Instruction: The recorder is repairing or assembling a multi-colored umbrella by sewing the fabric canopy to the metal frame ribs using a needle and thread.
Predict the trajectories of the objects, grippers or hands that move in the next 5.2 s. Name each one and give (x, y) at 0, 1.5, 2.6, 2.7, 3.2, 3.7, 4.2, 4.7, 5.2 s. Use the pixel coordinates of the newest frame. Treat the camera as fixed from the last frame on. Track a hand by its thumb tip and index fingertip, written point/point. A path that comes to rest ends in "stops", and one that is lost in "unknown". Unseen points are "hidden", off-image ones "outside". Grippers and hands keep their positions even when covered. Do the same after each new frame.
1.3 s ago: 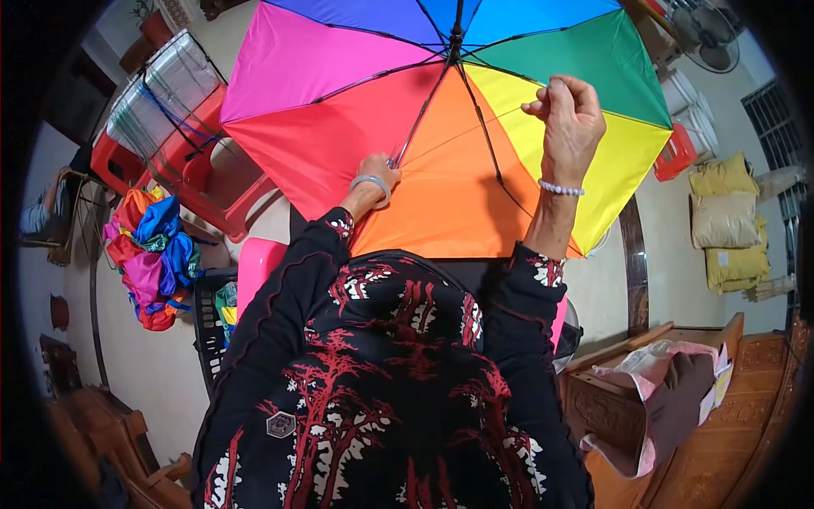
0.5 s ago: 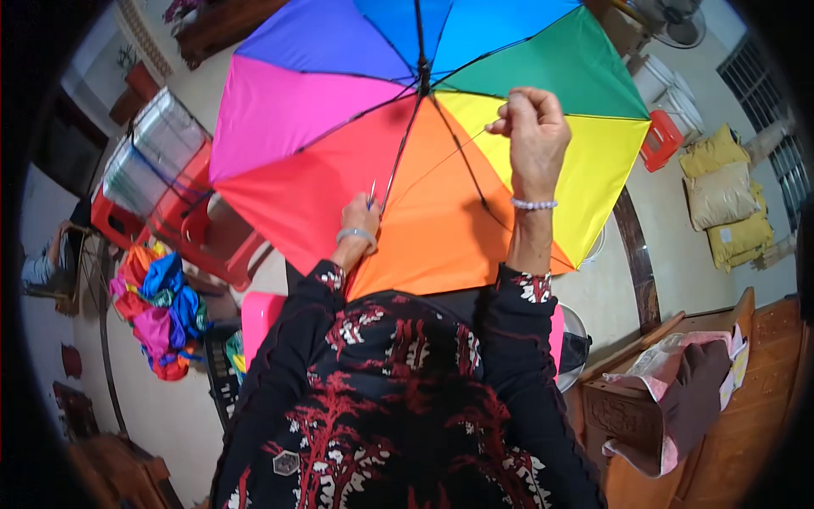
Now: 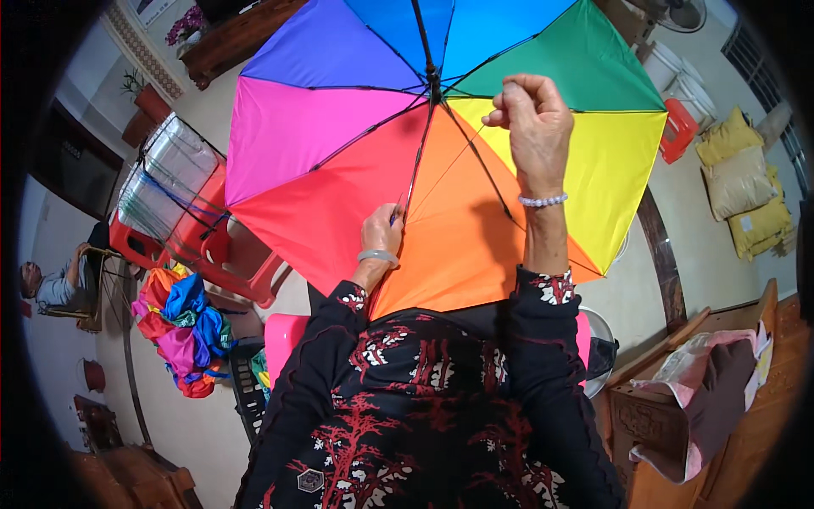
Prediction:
small purple thread snips: (396, 213) (399, 206) (378, 198) (381, 198) (386, 202) (394, 204) (401, 203) (387, 195) (374, 201)
sewing needle with thread: (501, 92) (501, 70) (410, 213) (406, 212) (444, 180) (510, 160) (547, 121) (497, 127) (400, 213)
right hand: (511, 85)/(505, 84) (507, 66)/(500, 66) (414, 218)/(414, 214) (406, 222)/(406, 217) (446, 179)/(445, 181) (520, 155)/(522, 157) (552, 115)/(556, 120) (504, 117)/(499, 119) (407, 218)/(405, 214)

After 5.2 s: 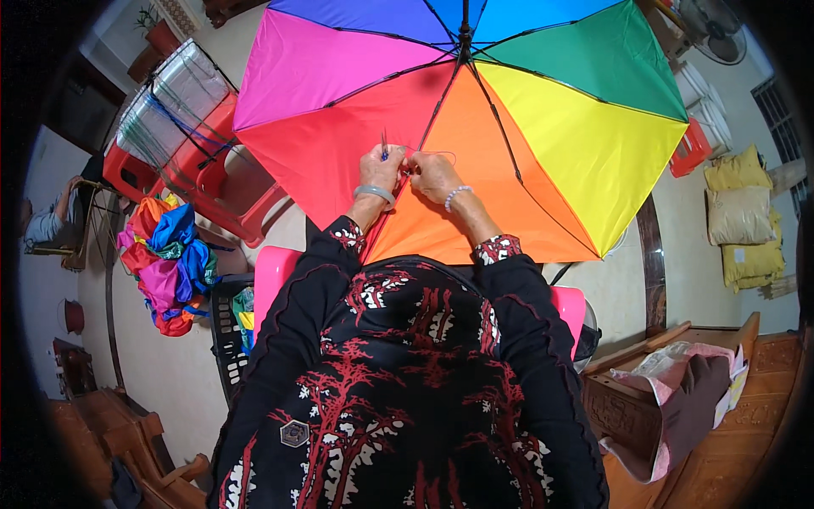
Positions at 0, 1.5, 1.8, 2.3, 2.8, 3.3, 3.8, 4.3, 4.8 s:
small purple thread snips: (384, 149) (414, 161) (395, 152) (398, 150) (401, 167) (404, 165) (419, 174) (409, 181) (337, 128)
sewing needle with thread: (408, 165) (549, 122) (543, 134) (421, 162) (420, 163) (415, 152) (430, 168) (596, 58) (539, 114)
left hand: (401, 147)/(401, 156) (412, 171)/(406, 166) (405, 157)/(401, 156) (402, 155)/(392, 153) (402, 179)/(386, 173) (388, 194)/(390, 179) (408, 192)/(401, 184) (395, 188)/(388, 186) (326, 142)/(320, 134)
right hand: (415, 172)/(412, 167) (578, 123)/(576, 116) (567, 122)/(564, 118) (421, 167)/(424, 165) (421, 166)/(423, 166) (411, 162)/(417, 161) (425, 170)/(431, 171) (610, 50)/(605, 44) (542, 115)/(539, 115)

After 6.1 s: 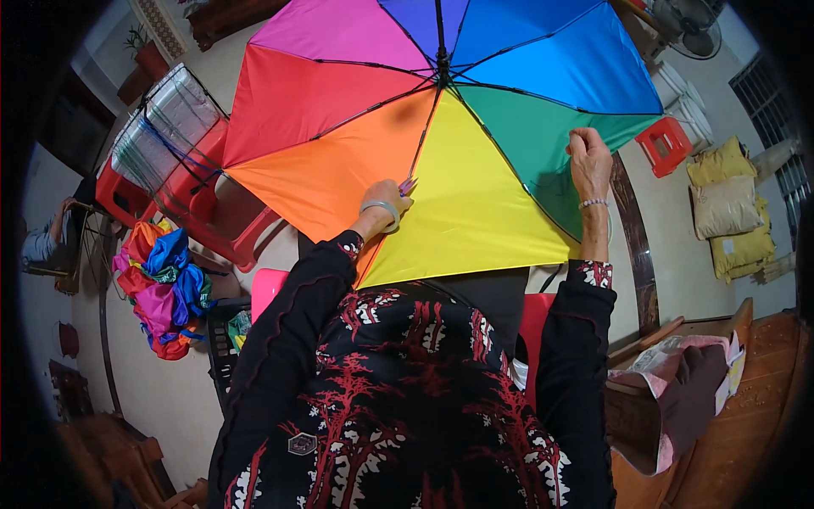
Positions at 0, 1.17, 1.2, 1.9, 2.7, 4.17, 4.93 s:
small purple thread snips: (407, 186) (414, 183) (418, 181) (411, 184) (380, 179) hidden hidden
sewing needle with thread: (572, 135) (587, 166) (591, 168) (590, 129) (416, 180) (401, 186) (426, 199)
left hand: (408, 203)/(394, 200) (408, 187)/(401, 191) (409, 187)/(403, 192) (403, 195)/(400, 197) (385, 202)/(387, 204) (391, 209)/(394, 204) (416, 203)/(411, 204)
right hand: (575, 133)/(571, 134) (588, 167)/(589, 169) (589, 169)/(591, 171) (594, 128)/(594, 123) (420, 180)/(417, 183) (396, 195)/(402, 193) (419, 196)/(426, 199)

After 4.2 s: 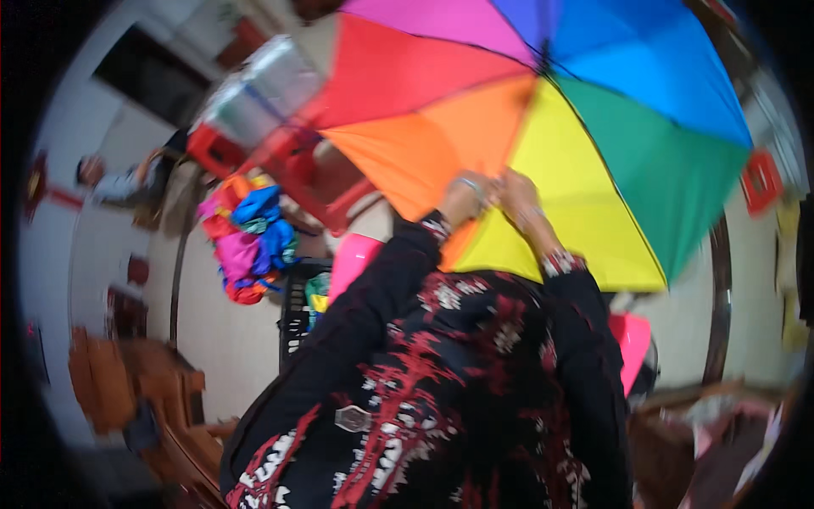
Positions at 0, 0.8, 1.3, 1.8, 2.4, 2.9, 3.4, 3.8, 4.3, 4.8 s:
rainbow umbrella: (543, 70) (554, 76) (536, 97) (533, 96) (536, 95) (540, 82) (543, 81) (538, 87) (544, 74) (542, 73)
sewing needle with thread: (501, 177) (524, 194) (506, 180) (516, 158) (502, 174) (496, 176) (500, 180) (501, 176) (508, 176) (555, 124)
left hand: (489, 199)/(493, 195) (515, 197)/(509, 197) (476, 179)/(484, 187) (472, 175)/(476, 180) (476, 173)/(479, 179) (483, 176)/(485, 184) (488, 180)/(489, 190) (482, 175)/(485, 183) (488, 179)/(489, 185) (491, 172)/(492, 183)
right hand: (495, 185)/(501, 185) (518, 190)/(524, 194) (510, 176)/(507, 182) (518, 161)/(516, 161) (504, 174)/(500, 179) (499, 183)/(499, 183) (501, 181)/(502, 181) (500, 176)/(502, 179) (509, 178)/(511, 182) (556, 131)/(553, 132)

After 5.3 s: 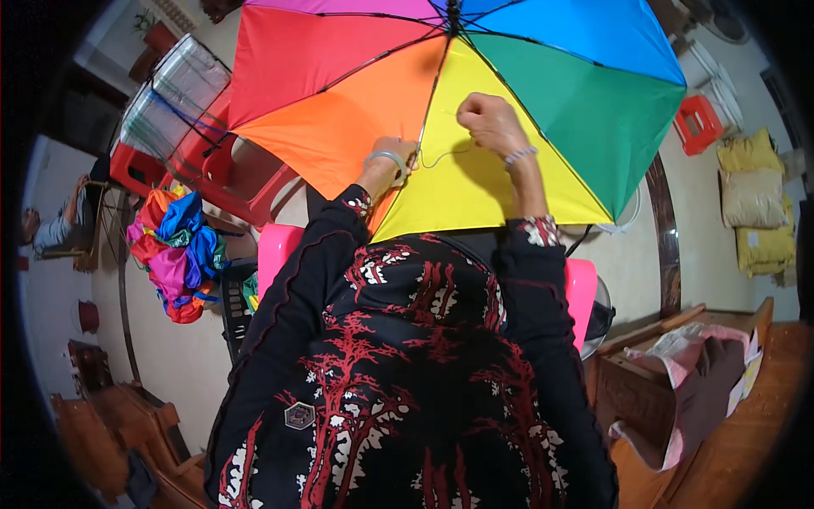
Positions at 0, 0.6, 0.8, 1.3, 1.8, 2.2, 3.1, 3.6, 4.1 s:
rainbow umbrella: (453, 31) (449, 36) (449, 36) (452, 32) (452, 33) (452, 34) (445, 47) (447, 49) (446, 29)
small purple thread snips: (401, 134) (388, 133) (388, 132) (390, 133) (395, 133) (379, 132) stops
sewing needle with thread: (459, 115) (420, 133) (418, 137) (416, 138) (418, 138) (425, 135) (422, 138) (423, 142) (423, 132)
left hand: (413, 150)/(411, 160) (399, 144)/(404, 153) (401, 143)/(405, 153) (408, 145)/(408, 158) (409, 142)/(411, 152) (396, 141)/(402, 148) stops
right hand: (461, 112)/(462, 118) (427, 142)/(429, 140) (424, 146)/(425, 144) (419, 147)/(422, 144) (421, 144)/(423, 140) (431, 154)/(435, 143) (429, 159)/(432, 149) (428, 155)/(430, 148) (419, 132)/(421, 136)

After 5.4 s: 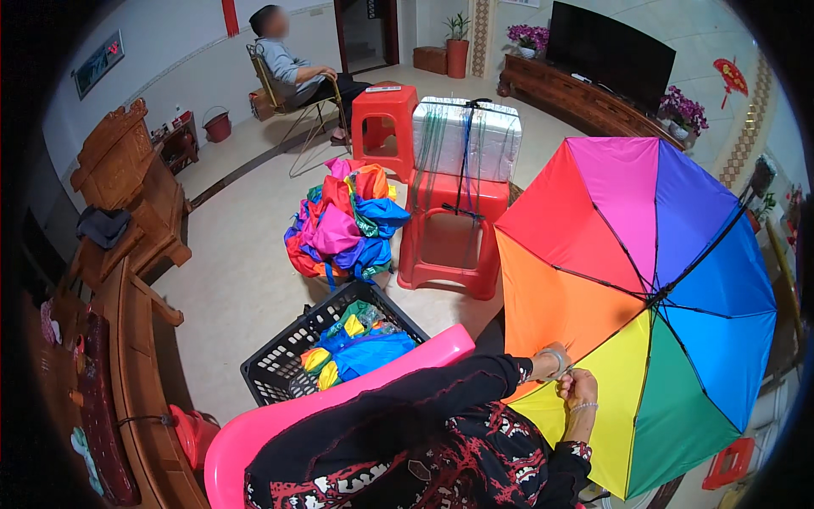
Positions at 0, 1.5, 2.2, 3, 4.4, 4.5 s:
sewing needle with thread: (566, 378) (653, 385) (658, 382) (670, 349) (619, 389) (621, 387)
left hand: (560, 368)/(556, 368) (562, 354)/(557, 358) (555, 360)/(548, 356) (572, 363)/(568, 362) (564, 351)/(558, 355) (563, 351)/(557, 353)
right hand: (572, 374)/(572, 375) (662, 382)/(661, 381) (666, 379)/(665, 380) (674, 350)/(672, 346) (625, 389)/(625, 391) (626, 391)/(627, 393)

